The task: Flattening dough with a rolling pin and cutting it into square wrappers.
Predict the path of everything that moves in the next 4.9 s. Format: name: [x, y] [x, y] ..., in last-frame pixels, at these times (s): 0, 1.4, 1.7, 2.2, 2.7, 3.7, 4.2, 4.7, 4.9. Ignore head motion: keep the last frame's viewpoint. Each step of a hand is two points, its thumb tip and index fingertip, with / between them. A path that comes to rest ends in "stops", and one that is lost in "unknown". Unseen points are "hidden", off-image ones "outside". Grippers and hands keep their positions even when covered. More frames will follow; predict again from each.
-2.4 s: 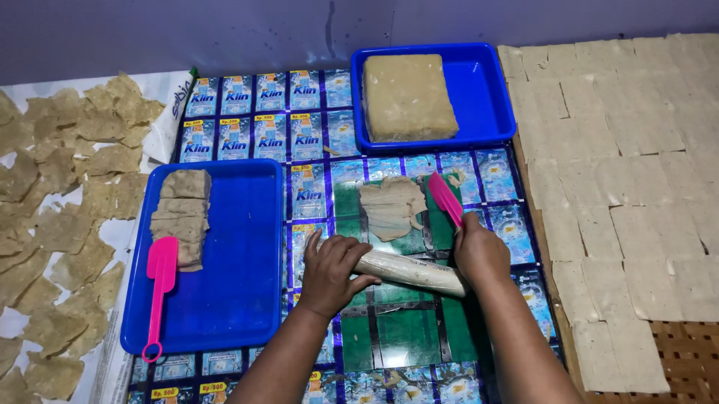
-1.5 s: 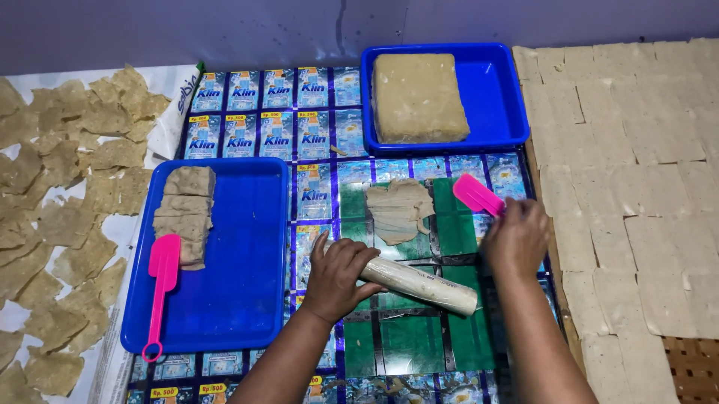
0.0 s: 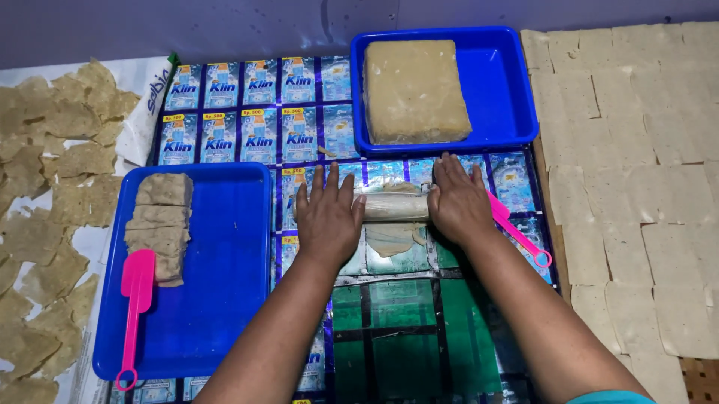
plastic-wrapped rolling pin: [393, 206] [392, 194] [390, 203] [391, 230] [390, 242] [389, 251] [389, 211] [389, 245] [389, 264]
left hand: [363, 197]/[351, 178] [353, 161]/[341, 136] [352, 186]/[346, 163] [352, 202]/[344, 201] [347, 221]/[344, 190] [353, 227]/[344, 199] [349, 147]/[328, 127] [352, 222]/[337, 192] [356, 256]/[340, 225]
right hand: [436, 188]/[438, 163] [430, 150]/[437, 106] [427, 175]/[426, 137] [429, 202]/[438, 179] [414, 207]/[418, 176] [416, 219]/[423, 186] [416, 147]/[430, 114] [413, 214]/[417, 182] [419, 244]/[426, 209]

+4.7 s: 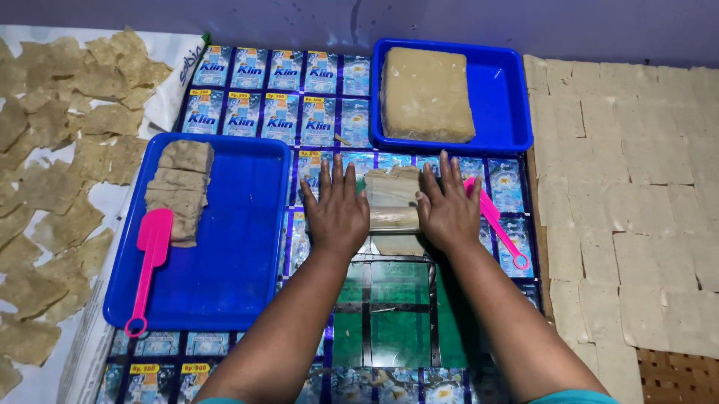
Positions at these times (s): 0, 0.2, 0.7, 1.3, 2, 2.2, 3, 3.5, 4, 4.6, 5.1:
plastic-wrapped rolling pin: [393, 220] [393, 237] [395, 248] [382, 205] [383, 205] [388, 218] [328, 207] stops
pink plastic spatula: [497, 227] [497, 227] [497, 227] [497, 227] [497, 227] [480, 214] [433, 273] [428, 269] [428, 249] [428, 216] [413, 218]
flat dough sheet: [393, 204] [394, 212] [400, 214] [387, 222] [389, 223] [393, 208] stops
left hand: [363, 193]/[351, 166] [363, 225]/[352, 195] [360, 265]/[356, 233] [359, 185]/[350, 161] [372, 203]/[352, 173] [358, 240]/[348, 209] [331, 268]/[320, 232] stops
right hand: [418, 194]/[425, 166] [421, 223]/[431, 190] [423, 257]/[438, 220] [406, 187]/[419, 154] [412, 198]/[417, 166] [472, 209]/[480, 191] [430, 280]/[437, 284] [423, 275]/[431, 277] [425, 253]/[432, 255] [423, 218]/[432, 223] [409, 220]/[420, 218]

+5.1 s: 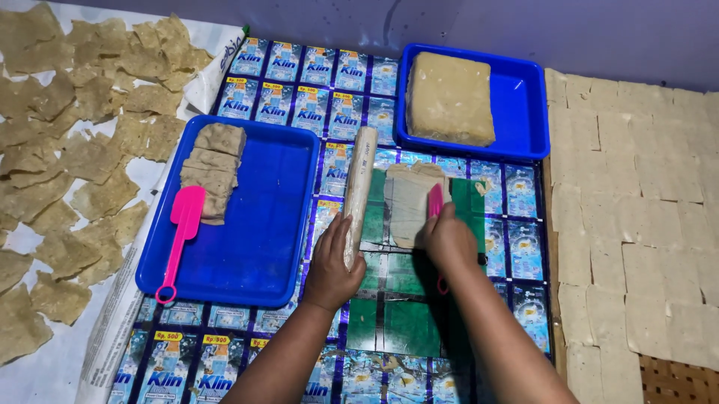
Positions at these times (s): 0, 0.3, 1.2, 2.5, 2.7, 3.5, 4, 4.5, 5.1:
pink plastic spatula: [436, 219] [400, 265] [398, 228] [497, 187] [494, 186] [455, 180] [457, 181] [493, 218] [483, 218]
right hand: [434, 219]/[443, 218] [397, 267]/[407, 262] [398, 232]/[407, 224] [477, 190]/[479, 190] [475, 190]/[477, 189] [437, 185]/[438, 185] [440, 189]/[441, 185] [474, 222]/[478, 224] [467, 223]/[468, 224]

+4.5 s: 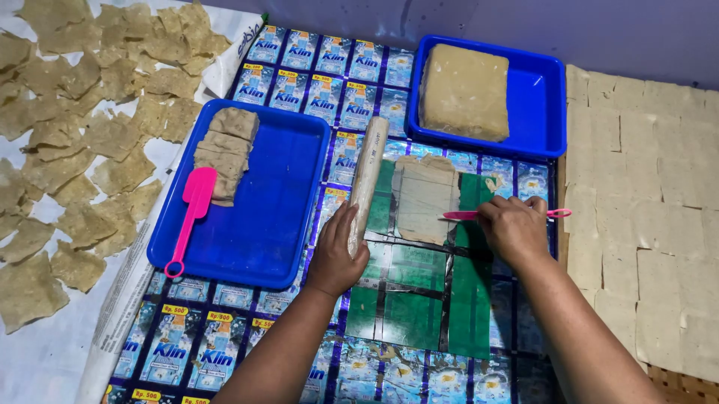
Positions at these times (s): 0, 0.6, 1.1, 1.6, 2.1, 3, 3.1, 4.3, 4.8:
pink plastic spatula: [501, 214] [491, 214] [463, 209] [470, 217] [483, 253] [478, 203] [470, 200] [456, 222] [454, 222]
right hand: [482, 218]/[486, 220] [475, 218]/[476, 220] [446, 217]/[446, 213] [462, 223]/[457, 211] [467, 247]/[464, 240] [459, 201]/[471, 205] [451, 199]/[464, 200] [455, 222]/[463, 223] [452, 223]/[462, 224]

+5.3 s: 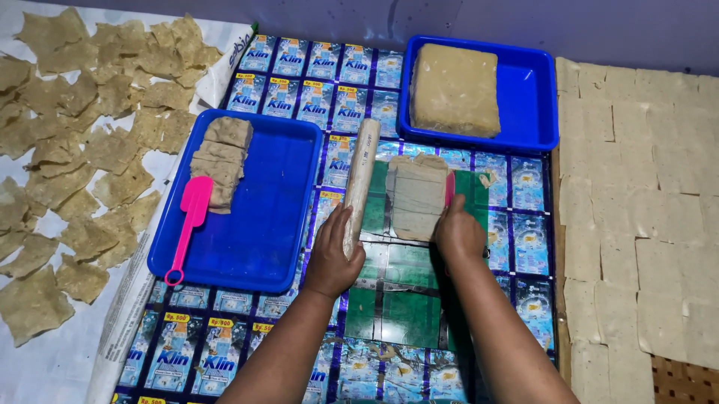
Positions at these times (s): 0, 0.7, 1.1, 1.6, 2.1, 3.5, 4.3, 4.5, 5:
pink plastic spatula: [449, 208] [465, 255] [431, 267] [469, 265] [475, 220] [485, 227] stops
flat dough sheet: [418, 198] [418, 198] [418, 198] [418, 198] [430, 188] [518, 275] outside outside outside
wide dough strip: hidden [416, 231] [407, 228] [402, 265] stops
left hand: [357, 244]/[352, 210] [357, 246]/[351, 211] [357, 243]/[365, 219] [373, 239]/[370, 211] [443, 224]/[432, 193] [502, 257]/[501, 256] [644, 400]/outside [624, 403]/[628, 392] outside/[617, 394]
right hand: [449, 211]/[456, 209] [462, 246]/[469, 255] [434, 280]/[421, 257] [481, 287]/[466, 256] [478, 215]/[476, 222] [567, 280]/[529, 274] outside outside outside

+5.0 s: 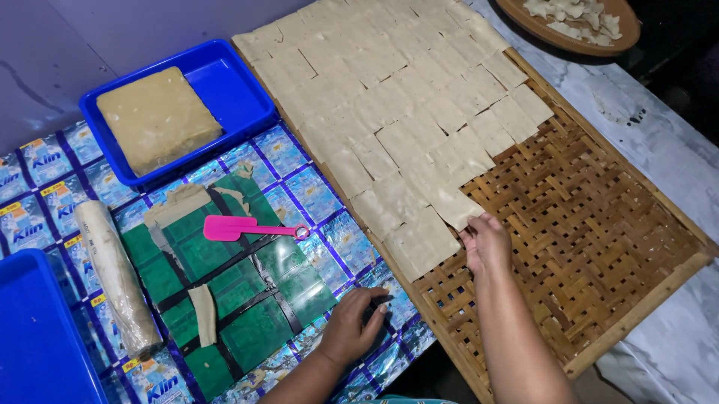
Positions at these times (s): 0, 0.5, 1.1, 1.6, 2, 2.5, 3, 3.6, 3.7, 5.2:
pink plastic spatula: [255, 229] [255, 229] [255, 229] [255, 229] [255, 229] [261, 207] [224, 188] [217, 183] [228, 182] [260, 207]
flat dough sheet: [457, 209] [460, 217] [457, 219] [450, 225] [405, 226] stops
ragged dough trimming: [176, 205] [176, 205] [176, 205] [176, 205] [176, 205] [176, 205] [183, 209] [172, 236] [168, 235] [170, 227]
left hand: [383, 308]/[385, 293] [383, 309]/[385, 293] [383, 308]/[385, 292] [347, 306]/[348, 280] [203, 354]/[170, 334] [204, 352]/[159, 338] [206, 351]/[162, 336] [208, 351]/[165, 337] [205, 353]/[164, 337] [138, 264]/[150, 236]
right hand: [473, 219]/[478, 214] [477, 229]/[481, 223] [478, 234]/[481, 228] [463, 244]/[467, 238] [301, 258]/[292, 250] [263, 217]/[261, 207] [224, 192]/[223, 191] [217, 187]/[210, 184] [243, 191]/[232, 181] [212, 230]/[188, 225]

